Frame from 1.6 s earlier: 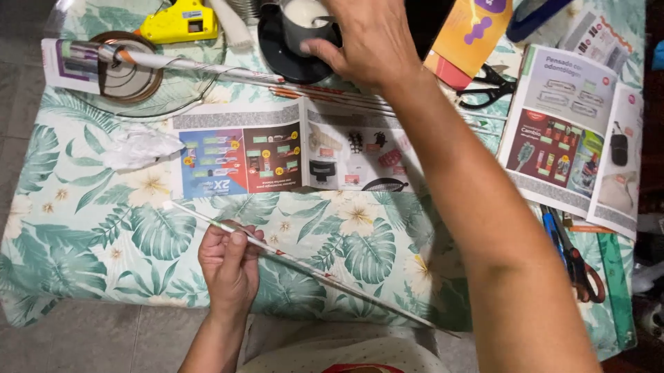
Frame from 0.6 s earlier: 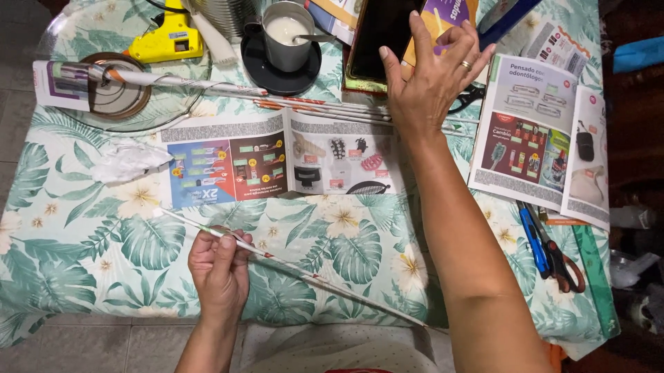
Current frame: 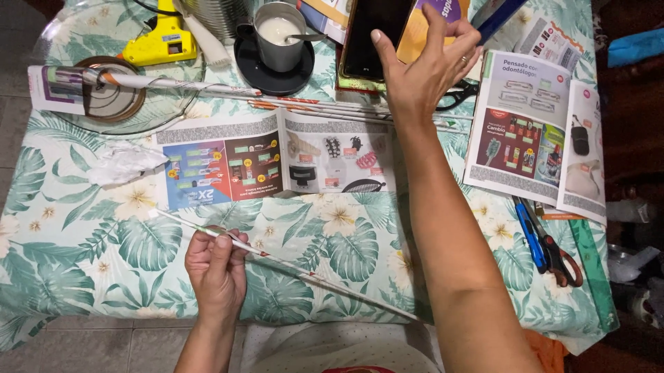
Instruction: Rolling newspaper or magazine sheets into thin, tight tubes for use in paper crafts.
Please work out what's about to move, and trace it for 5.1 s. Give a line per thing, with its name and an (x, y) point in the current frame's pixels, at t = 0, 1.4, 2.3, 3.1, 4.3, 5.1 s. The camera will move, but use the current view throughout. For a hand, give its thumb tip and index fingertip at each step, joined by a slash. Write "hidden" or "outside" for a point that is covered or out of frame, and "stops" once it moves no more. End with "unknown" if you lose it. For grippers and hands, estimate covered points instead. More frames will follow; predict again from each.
rolled paper tube: (287, 265) (294, 260) (299, 257) stops
left hand: (223, 237)/(217, 239) (249, 229)/(248, 226) (250, 226)/(250, 224) (251, 228)/(245, 227) stops
right hand: (376, 32)/(425, 8) (281, 34)/(280, 32) (278, 125)/(286, 83) (351, 62)/(372, 61) (357, 82)/(376, 46) (384, 45)/outside

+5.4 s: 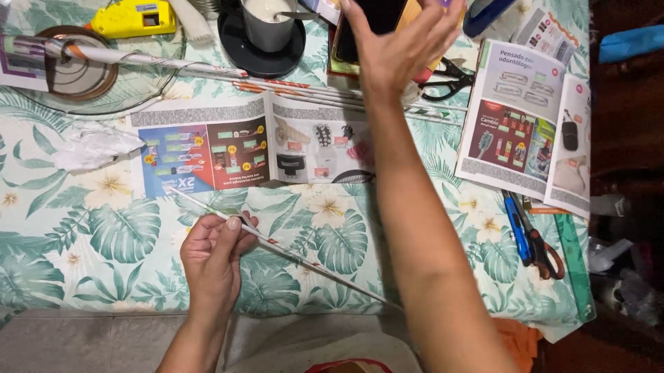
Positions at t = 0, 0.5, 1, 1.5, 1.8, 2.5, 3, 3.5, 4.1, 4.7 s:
rolled paper tube: (287, 252) (286, 253) (289, 254) (290, 255) (287, 253) (288, 253) (289, 253) (276, 251) (271, 254) (268, 252)
left hand: (235, 223)/(228, 224) (234, 224)/(227, 224) (237, 225)/(229, 223) (236, 224)/(229, 224) (236, 224)/(230, 224) (236, 225)/(229, 225) (238, 223)/(232, 224) (238, 224)/(242, 214) stops
right hand: (348, 4)/outside outside (363, 48)/(432, 1) outside (357, 43)/outside outside (376, 49)/(464, 9) (290, 217)/(300, 186) (257, 272)/(249, 228) (251, 279)/(241, 212)

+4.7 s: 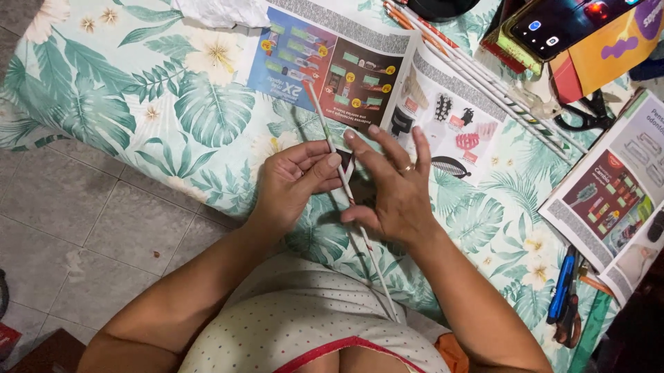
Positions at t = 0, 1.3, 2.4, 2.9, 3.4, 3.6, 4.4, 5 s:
rolled paper tube: (352, 202) (354, 203) (352, 203) (352, 205) (350, 191) (343, 187) (308, 217) (302, 200)
crumpled white cloth: (223, 11) (223, 11) (223, 11) (223, 11) (223, 11) (223, 11) (211, 7) (236, 26)
left hand: (334, 158)/(338, 150) (335, 154)/(339, 144) (334, 157)/(339, 147) (334, 155)/(340, 146) (322, 150)/(322, 139) (315, 147)/(309, 139) (275, 178)/(264, 175) (271, 165)/(258, 158)
right hand: (336, 222)/(354, 151) (338, 236)/(361, 167) (343, 231)/(356, 163) (348, 214)/(366, 146) (382, 271)/(404, 233) (384, 261)/(402, 218) (237, 14)/(237, 20) (361, 270)/(367, 219)

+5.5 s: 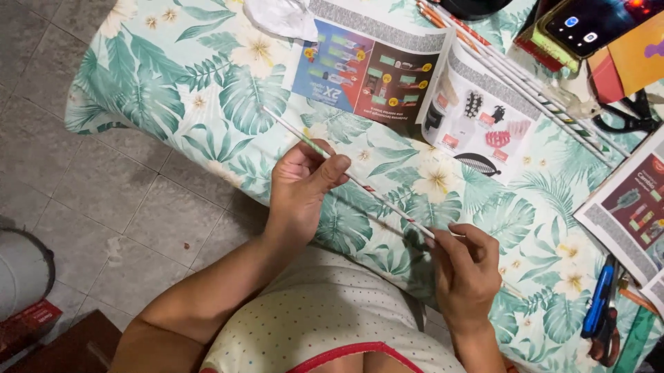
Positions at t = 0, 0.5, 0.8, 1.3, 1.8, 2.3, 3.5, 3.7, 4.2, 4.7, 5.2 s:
rolled paper tube: (371, 192) (380, 202) (384, 217) (384, 230) (383, 225) (385, 213) (393, 217) (392, 219) (397, 207) (491, 124) (453, 206)
left hand: (343, 160)/(330, 161) (355, 183)/(348, 176) (359, 190)/(354, 186) (362, 198)/(365, 197) (360, 191)/(373, 187) (362, 185)/(369, 182) (366, 187)/(375, 185) (367, 188)/(375, 186) (456, 163)/(443, 183) (490, 134)/(455, 144) (507, 245)/(510, 243)
right hand: (436, 241)/(439, 231) (447, 254)/(441, 243) (441, 270)/(423, 275) (434, 285)/(428, 311) (429, 285)/(416, 299) (438, 277)/(425, 280) (437, 287)/(429, 281) (442, 286)/(431, 284) (466, 278)/(456, 252) (609, 334)/(590, 314) (597, 357)/(630, 335)

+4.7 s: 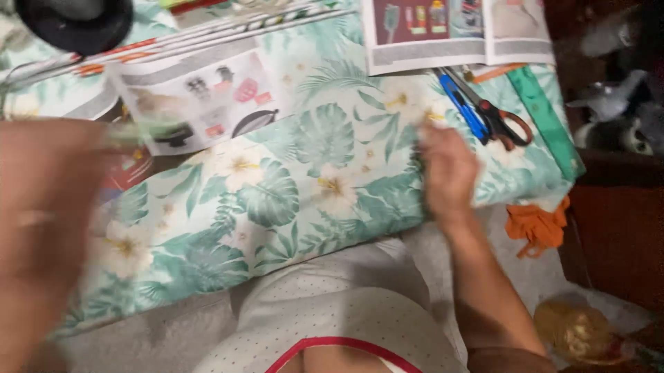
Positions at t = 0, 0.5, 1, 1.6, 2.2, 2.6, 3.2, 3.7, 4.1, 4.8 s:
rolled paper tube: (109, 137) (104, 245) (204, 227) (290, 210) (313, 205) (297, 211) (328, 209) (350, 187) (379, 188) (402, 174)
thin wooden skewer: hidden hidden hidden hidden hidden hidden (133, 253) (184, 230) hidden hidden
scissors with black and red handles: (491, 112) (484, 116) (448, 224) (452, 208) (480, 214) (535, 143) (406, 158) stops
left hand: (102, 150)/(120, 170) (226, 199)/(231, 194) (307, 187)/(311, 185) (397, 189)/(398, 189) (417, 189)/(421, 190) (386, 192)/(397, 188) (331, 203)/(351, 189) (311, 200)/(310, 195) (308, 207)/(307, 200) (278, 226)/(280, 210)
right hand: (438, 145)/(419, 141) (490, 151)/(495, 110) (429, 236)/(426, 227) (426, 252)/(423, 232) (435, 245)/(439, 229) (495, 177)/(515, 156) (468, 164)/(469, 166) (488, 154)/(465, 133) (487, 143)/(468, 149) (440, 164)/(441, 154)

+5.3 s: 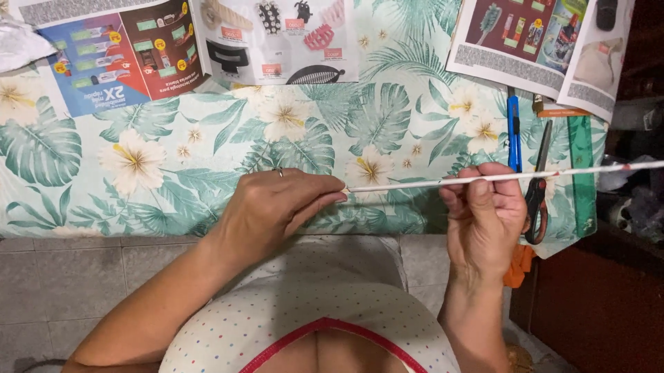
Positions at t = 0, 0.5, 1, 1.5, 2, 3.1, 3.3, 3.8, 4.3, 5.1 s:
rolled paper tube: (529, 175) (534, 174) (546, 178) outside (297, 91) outside outside stops
thin wooden skewer: hidden hidden hidden (226, 157) (260, 142) (254, 132) (254, 132) hidden hidden hidden
magazine page strip: (202, 44) (202, 44) (202, 44) (202, 44) (202, 44) (194, 23) (193, 27) (218, 66) (256, 142) (264, 148)
crumpled white cloth: (21, 44) (21, 44) (21, 44) (21, 44) (21, 44) (21, 44) (21, 44) (21, 44) (12, 63) outside
left hand: (341, 202)/(341, 190) (335, 205)/(340, 205) (306, 218)/(310, 215) (123, 190)/(129, 187) (220, 163)/(210, 146) (200, 68)/(200, 56) (184, 79)/(201, 64) (140, 45)/(127, 15) (122, 132)/(132, 85) (20, 105)/outside
right hand: (478, 182)/(483, 168) (475, 181)/(468, 175) (451, 185)/(445, 182) outside (415, 180)/(409, 164) outside (367, 9)/outside (385, 89)/(376, 82) (387, 114)/(392, 112) (398, 124)/(393, 112)

